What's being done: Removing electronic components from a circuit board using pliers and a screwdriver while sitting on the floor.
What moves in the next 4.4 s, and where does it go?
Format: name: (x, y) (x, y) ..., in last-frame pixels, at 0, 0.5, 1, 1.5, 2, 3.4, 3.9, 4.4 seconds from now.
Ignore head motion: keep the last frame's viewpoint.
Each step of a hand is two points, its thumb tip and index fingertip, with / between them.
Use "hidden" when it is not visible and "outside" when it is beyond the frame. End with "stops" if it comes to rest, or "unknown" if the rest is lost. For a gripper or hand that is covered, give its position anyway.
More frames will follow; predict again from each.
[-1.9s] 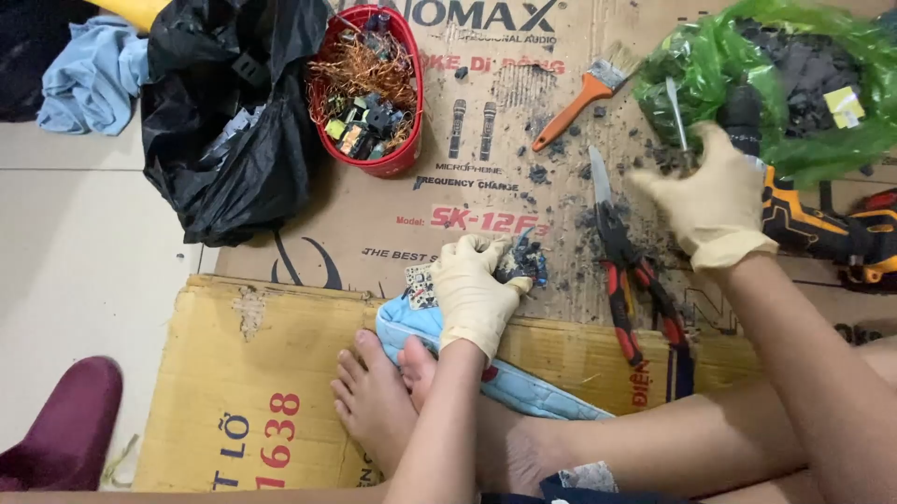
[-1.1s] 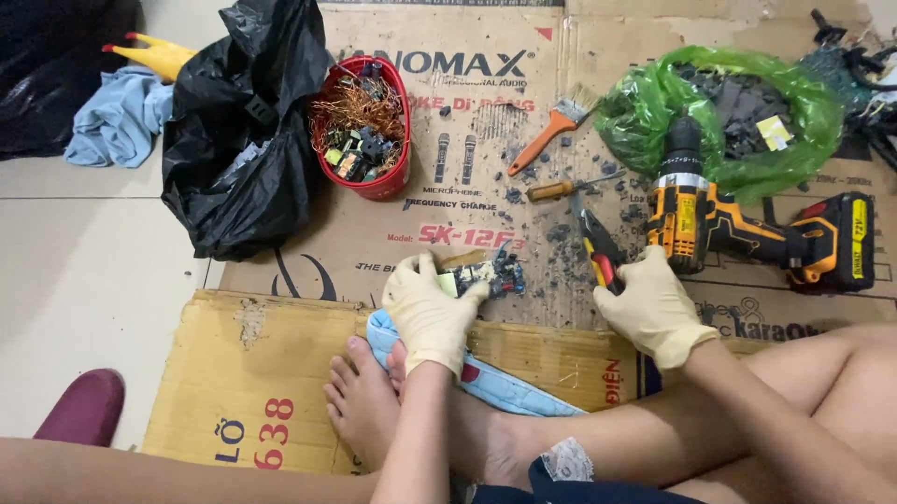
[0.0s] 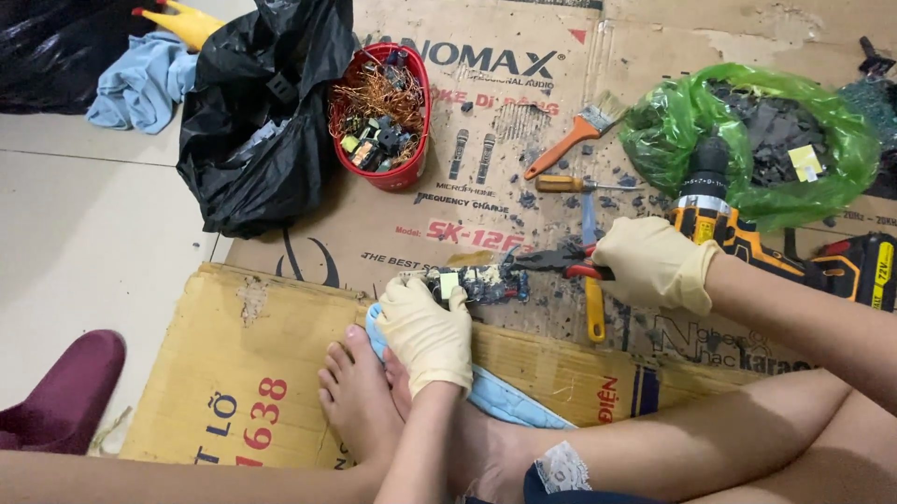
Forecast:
long circuit board: (462, 284) (505, 251) (531, 263) (521, 238) (425, 272) (495, 275) (498, 281) (513, 295)
red and black pliers: (572, 262) (625, 273) (655, 350) (642, 357) (537, 256) (659, 283) (646, 287) (660, 336)
small wooden-handled screwdriver: (583, 185) (583, 185) (583, 185) (583, 185) (583, 185) (583, 185) (583, 185) (609, 190)
left hand: (463, 293)/(424, 285) (454, 240)/(436, 265) (487, 225)/(505, 210) (473, 197)/(524, 193) (401, 233)/(431, 234) (485, 218)/(498, 252) (518, 253)/(503, 289) (515, 308)/(516, 320)
right hand: (604, 284)/(608, 276) (636, 325)/(656, 328) (671, 412)/(688, 440) (657, 402)/(692, 434) (524, 289)/(535, 290) (651, 319)/(663, 333) (643, 307)/(670, 326) (592, 195)/(595, 193)

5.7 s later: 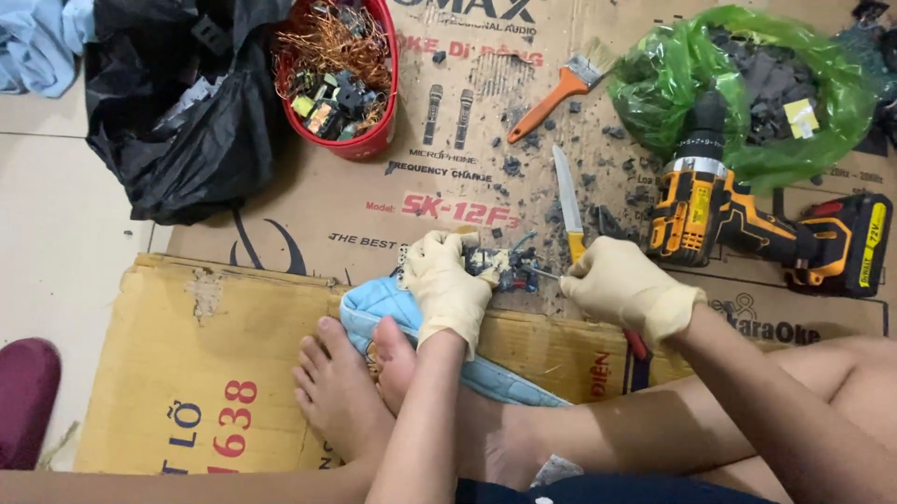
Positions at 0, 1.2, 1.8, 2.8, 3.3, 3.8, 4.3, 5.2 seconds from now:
long circuit board: (471, 267) (474, 265) (472, 263) (474, 258) (479, 268) (488, 271) (485, 275) (529, 218)
small wooden-handled screwdriver: (572, 280) (574, 282) (606, 258) (568, 281) (574, 229) (566, 220) (577, 247) (577, 247)
left hand: (500, 271)/(476, 249) (498, 270)/(473, 244) (497, 268)/(474, 245) (501, 261)/(475, 242) (518, 264)/(481, 231) (500, 263)/(476, 247) (562, 277)/(528, 296) (522, 191)/(514, 209)
right hand: (570, 286)/(566, 287) (570, 286)/(576, 315) (594, 262)/(598, 266) (559, 287)/(570, 293) (556, 275)/(590, 203) (539, 287)/(543, 232) (546, 243)/(557, 225) (613, 259)/(593, 263)

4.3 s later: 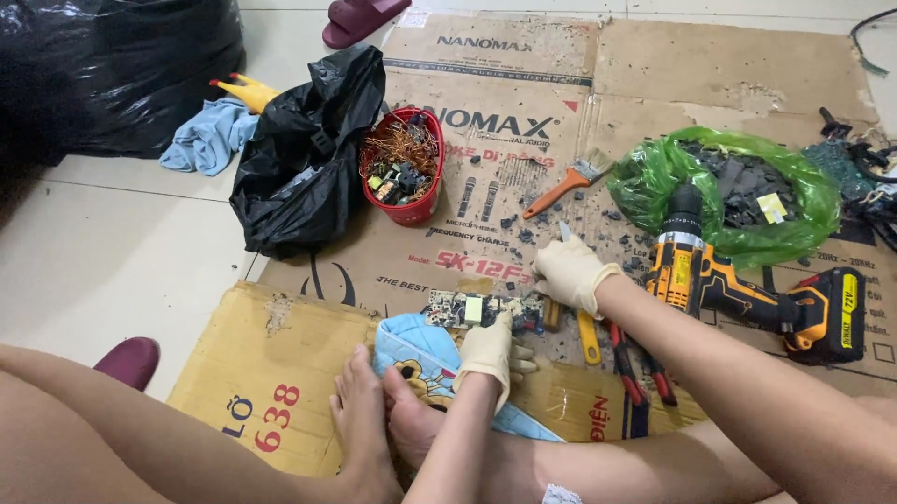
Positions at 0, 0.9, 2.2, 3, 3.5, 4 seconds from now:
long circuit board: (482, 311) (511, 259) (488, 236) (498, 239) (500, 256) (466, 289)
red and black pliers: (628, 350) (628, 350) (596, 325) (575, 332) (587, 337) (625, 308)
left hand: (540, 312)/(520, 338) (499, 230)/(508, 261) (502, 232)/(486, 243) (496, 237)/(478, 241) (506, 248)/(492, 250) (473, 281)/(454, 291)
right hand: (534, 293)/(545, 280) (573, 292)/(562, 299) (601, 362)/(604, 361) (583, 376)/(590, 370) (589, 377)/(609, 374) (627, 335)/(635, 339)

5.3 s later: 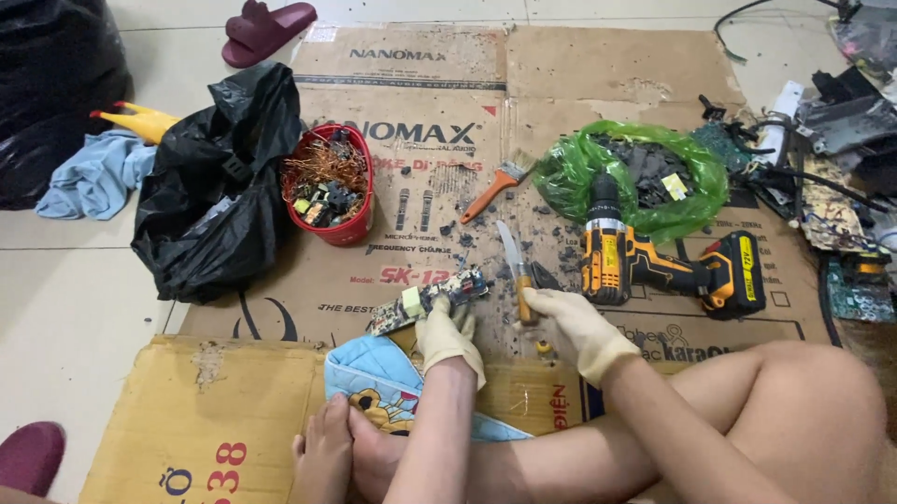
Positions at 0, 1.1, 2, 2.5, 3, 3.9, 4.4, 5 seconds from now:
long circuit board: (429, 300) (443, 312) stops
small wooden-handled screwdriver: (521, 277) (499, 316) (490, 337) (492, 337) (494, 324) (494, 332) (483, 316) (476, 343)
left hand: (446, 291)/(426, 312) (450, 320)/(419, 277) (455, 342)/(442, 281) (456, 335)/(443, 282) stops
right hand: (522, 290)/(523, 296) (502, 324)/(495, 317) (489, 348)/(490, 349) (487, 349)/(492, 341) (493, 335)/(492, 335) (491, 341)/(497, 335) (482, 318)/(486, 327) (480, 357)/(482, 338)

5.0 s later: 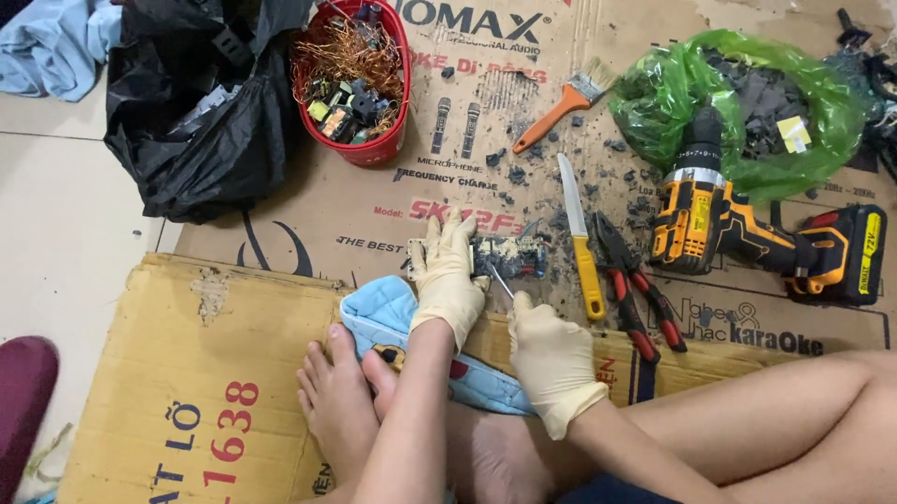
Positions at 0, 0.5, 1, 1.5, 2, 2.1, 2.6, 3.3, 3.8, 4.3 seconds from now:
small wooden-handled screwdriver: (516, 302) (526, 287) (514, 300) (576, 296) (583, 293) (580, 292) (566, 293) (581, 278) (577, 291) (579, 300)
left hand: (485, 283)/(474, 222) (488, 286)/(474, 224) (484, 283)/(475, 225) (499, 276)/(473, 228) (498, 280)/(471, 224) (498, 280)/(472, 223) (500, 277)/(474, 223) (496, 280)/(469, 226) (496, 271)/(469, 223) (497, 270)/(470, 222)
right hand: (517, 316)/(522, 293) (516, 296)/(516, 306) (510, 304)/(514, 296) (569, 306)/(577, 291) (583, 304)/(580, 288) (576, 298)/(575, 287) (570, 297)/(569, 305) (565, 289)/(575, 285) (571, 297)/(575, 286) (575, 311)/(582, 308)

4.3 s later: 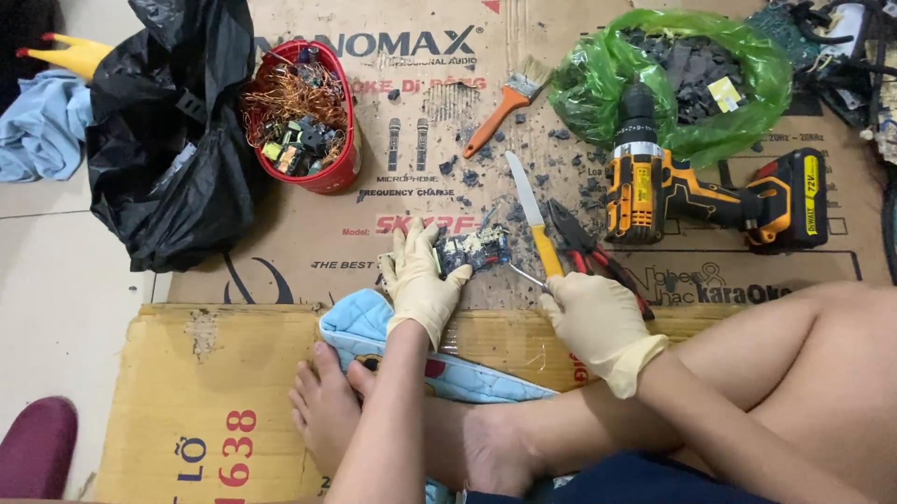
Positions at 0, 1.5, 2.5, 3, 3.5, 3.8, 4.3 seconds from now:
long circuit board: (448, 253) (439, 261) (447, 252) (454, 248) (456, 241) (450, 242) (442, 234)
small wooden-handled screwdriver: (549, 288) (535, 255) (507, 298) (517, 284) (527, 249) (561, 238) (595, 259)
left hand: (470, 272)/(439, 231) (464, 275)/(431, 232) (470, 267)/(438, 227) (476, 264)/(444, 225) (469, 264)/(441, 226) (481, 264)/(430, 225) (505, 203)/(496, 201)
right hand: (547, 300)/(554, 296) (534, 267)/(563, 275) (495, 291)/(507, 315) (500, 283)/(514, 303) (514, 248)/(518, 265) (554, 237)/(553, 269) (590, 265)/(580, 286)

